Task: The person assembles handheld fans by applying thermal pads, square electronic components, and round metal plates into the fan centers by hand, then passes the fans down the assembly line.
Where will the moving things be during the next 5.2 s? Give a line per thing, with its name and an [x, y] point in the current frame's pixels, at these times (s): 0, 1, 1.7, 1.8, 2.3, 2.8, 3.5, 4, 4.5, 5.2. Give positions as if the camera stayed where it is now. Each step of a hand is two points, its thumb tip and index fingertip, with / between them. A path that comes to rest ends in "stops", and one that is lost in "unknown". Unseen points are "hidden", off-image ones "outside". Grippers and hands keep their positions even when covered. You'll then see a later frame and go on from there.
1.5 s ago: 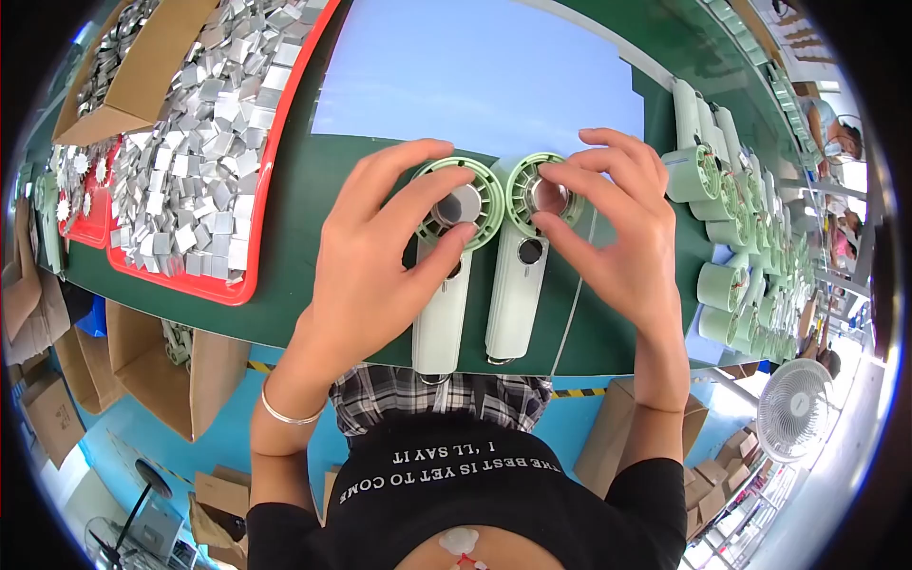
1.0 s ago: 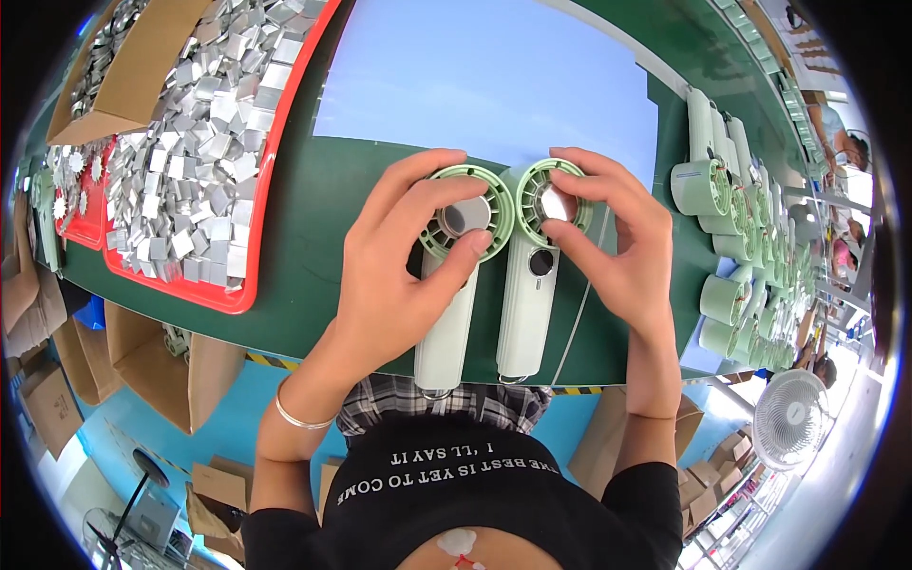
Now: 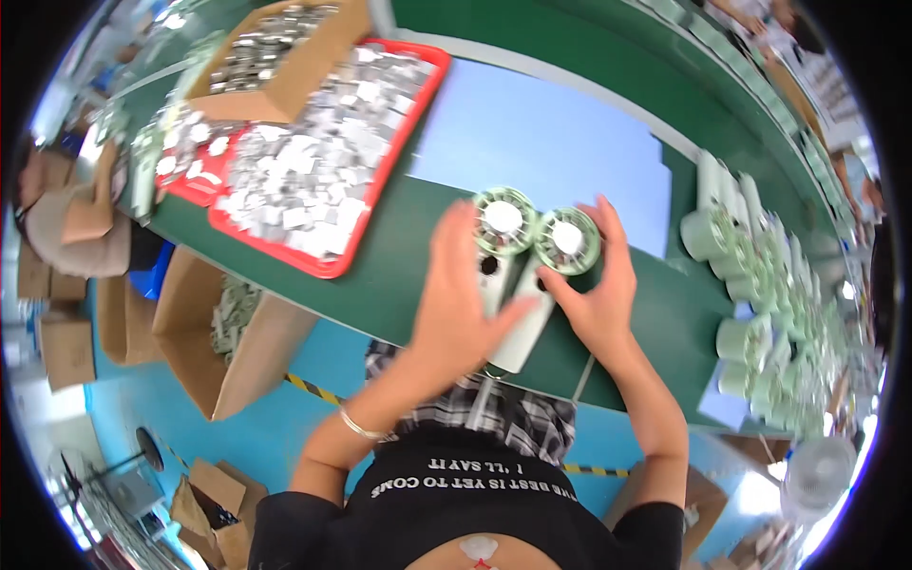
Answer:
mint green handheld fan with metal cap: [489, 271] [440, 258] [400, 238] [403, 236] [415, 207] stops
mint green handheld fan with metal cap: [542, 289] [495, 280] [447, 258] [450, 255] [462, 227] [457, 228] [468, 230] stops
mint green handheld fan with loose wires: [707, 209] [707, 209] [707, 209] [707, 209] [707, 209] [718, 218] [648, 304] [563, 271] [554, 268] [554, 268]
round toothed metal plate: hidden hidden hidden hidden hidden hidden hidden hidden [223, 152] [462, 280]
left hand: [529, 298]/[469, 207] [481, 316]/[464, 272] [442, 293]/[423, 254] [446, 291]/[427, 251] [459, 264]/[438, 212] [453, 266]/[433, 213] [564, 361]/[578, 286] [546, 330]/[546, 280] [235, 151]/[221, 144] [437, 277]/[434, 242]
right hand: [548, 269]/[600, 197] [555, 289]/[597, 223] [623, 212]/[653, 180] [622, 208]/[654, 179] [632, 206]/[663, 175] [706, 239]/[747, 234] [699, 321]/[681, 271] [598, 268]/[589, 194] [632, 274]/[648, 231] [600, 309]/[602, 270]

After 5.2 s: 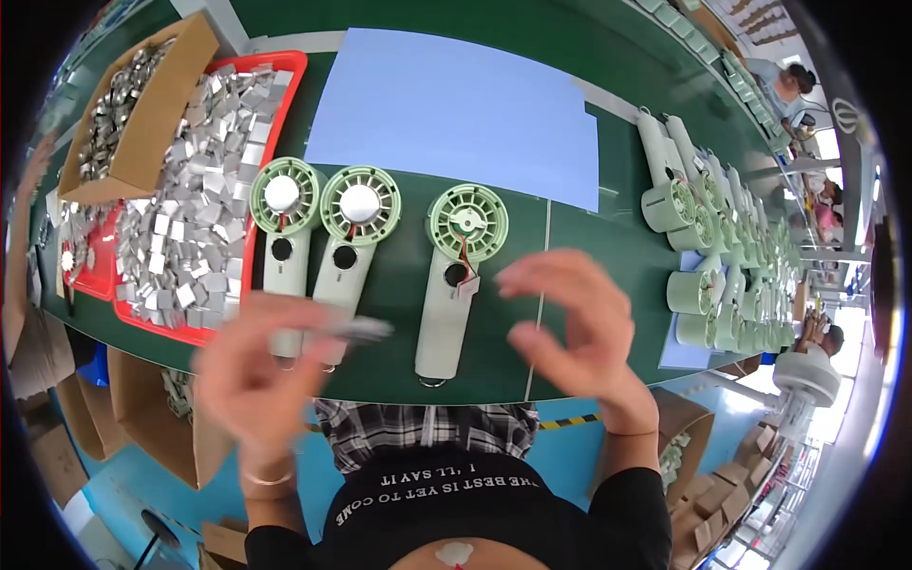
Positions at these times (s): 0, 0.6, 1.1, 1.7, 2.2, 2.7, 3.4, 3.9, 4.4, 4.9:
round toothed metal plate: [356, 331] [481, 232] [480, 230] [478, 226] [479, 238] stops
small blue thermal pad: hidden hidden hidden hidden hidden [597, 125] [592, 128] [594, 128] [499, 244] [476, 251]
left hand: [326, 341]/[306, 310] [476, 317]/[447, 261] [478, 321]/[458, 268] [479, 320]/[464, 274] [471, 338]/[478, 290] [467, 338]/[470, 290] [467, 340]/[469, 292] [465, 340]/[472, 294] [476, 348]/[485, 295] [480, 351]/[486, 299]
right hand: [522, 320]/[514, 283] [504, 227]/[501, 201] [499, 238]/[494, 207] [495, 235]/[487, 200] [614, 133]/[614, 128] [603, 125]/[605, 125] [593, 123]/[601, 121] [599, 129]/[611, 128] [509, 245]/[533, 233] [493, 257]/[514, 250]

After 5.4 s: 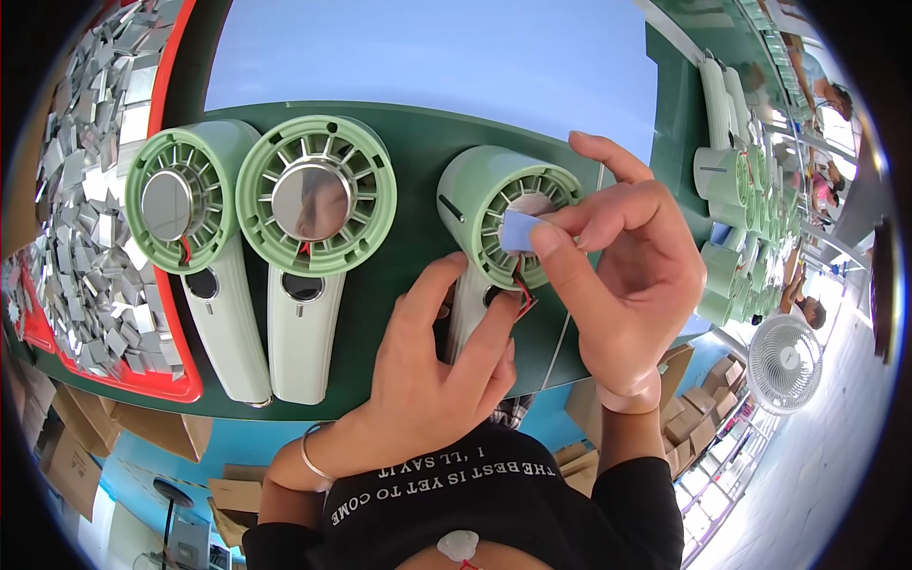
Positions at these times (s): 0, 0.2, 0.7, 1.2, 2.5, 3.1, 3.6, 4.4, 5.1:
mint green handheld fan with loose wires: [487, 276] [487, 275] [488, 274] [484, 278] [498, 306] [498, 306] [499, 284] [500, 277] [510, 282]
square aluminium block: hidden hidden hidden hidden [75, 279] [248, 285] [531, 313] [566, 229] [598, 228]
right hand: [543, 238]/[585, 247] [546, 239]/[588, 248] [551, 237]/[590, 244] [548, 246]/[572, 201] [606, 172]/[606, 153] [576, 277]/[598, 258] [508, 360]/[546, 328] [550, 257]/[572, 204] [576, 260]/[603, 209]

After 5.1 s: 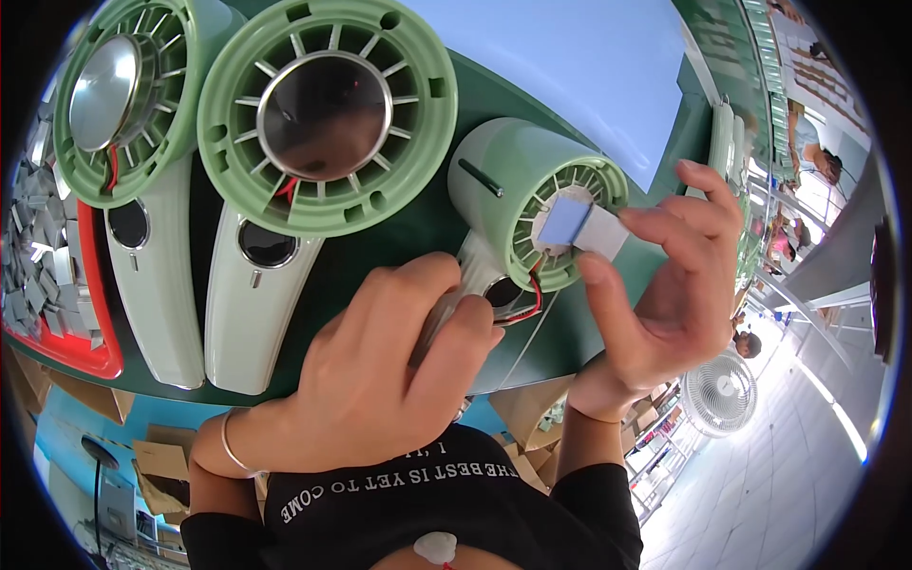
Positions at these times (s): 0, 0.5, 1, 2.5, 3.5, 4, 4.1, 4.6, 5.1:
mint green handheld fan with loose wires: [499, 272] [500, 271] [500, 269] [473, 266] [469, 262] [479, 263] [472, 260] [484, 262] [482, 261]
square aluminium block: [603, 234] [583, 224] [578, 222] [509, 205] stops
small blue thermal pad: hidden hidden hidden [662, 95] [660, 88] [684, 160] [628, 208] [552, 235] [557, 224]
right hand: [579, 263]/[624, 217] [557, 262]/[600, 205] [554, 262]/[594, 203] [675, 102]/[676, 99] [663, 91]/[672, 92] [688, 167]/[707, 169] [647, 213]/[676, 212] [564, 249]/[618, 259] [572, 227]/[619, 251]

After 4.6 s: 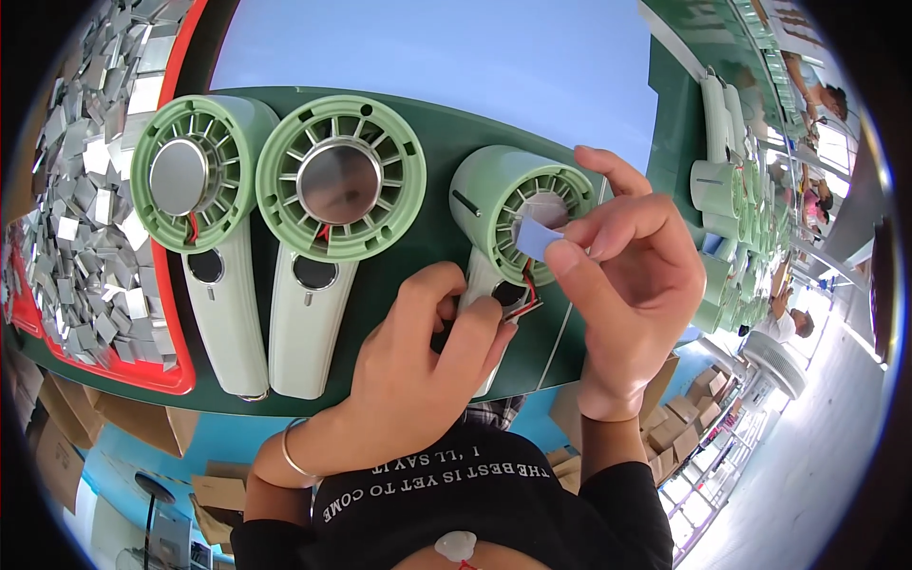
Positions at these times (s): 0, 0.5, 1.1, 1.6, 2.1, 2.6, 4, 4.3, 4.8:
mint green handheld fan with loose wires: [500, 274] [498, 273] [499, 274] [506, 274] [496, 269] [507, 294] [493, 318] [493, 287] [507, 269]
small blue thermal pad: [539, 239] [542, 229] [543, 227] [534, 214] stops
white square wired cooling chip: [523, 311] [523, 311] [523, 311] [523, 311] [523, 311] [531, 295] [558, 247] [550, 224] [555, 210]
left hand: [484, 327]/[483, 306] [483, 329]/[483, 308] [483, 328]/[483, 308] [485, 328]/[488, 307] [486, 310]/[485, 295] [514, 315]/[517, 289] [524, 255]/[545, 233] [502, 293]/[523, 276] [497, 320]/[501, 302]
right hand: [553, 250]/[601, 250] [559, 230]/[601, 242] [553, 242]/[584, 252] [687, 249]/[698, 236] [615, 317]/[626, 308] [524, 294]/[546, 274] [561, 244]/[577, 231] [561, 239]/[575, 215] [574, 230]/[572, 197]

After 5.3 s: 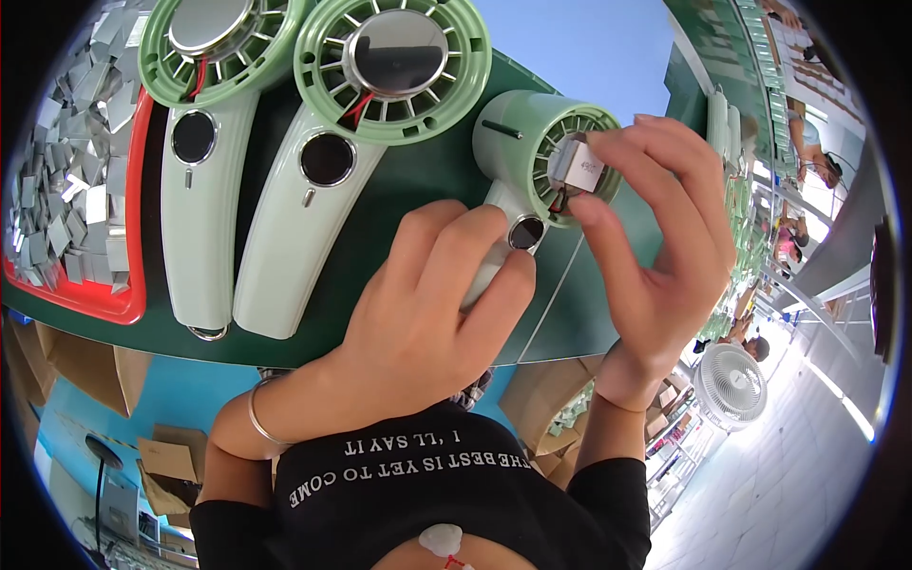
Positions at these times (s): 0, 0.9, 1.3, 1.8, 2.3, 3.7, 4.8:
mint green handheld fan with loose wires: [520, 224] [531, 224] [518, 220] [519, 223] [505, 221] [497, 231] [505, 232]
white square wired cooling chip: [584, 168] [596, 170] [576, 163] [576, 168] [540, 160] [531, 173] [531, 173]
small blue thermal pad: hidden hidden hidden hidden hidden [656, 98] [600, 191]
left hand: [497, 284]/[516, 259] [490, 284]/[510, 258] [491, 280]/[510, 258] [493, 278]/[512, 260] [489, 281]/[510, 257] [474, 284]/[502, 260] [484, 290]/[512, 261]
right hand: [586, 202]/[607, 149] [591, 206]/[608, 129] [586, 202]/[595, 142] [587, 189]/[599, 151] [563, 192]/[583, 143] [663, 97]/[668, 96] [615, 201]/[656, 202]

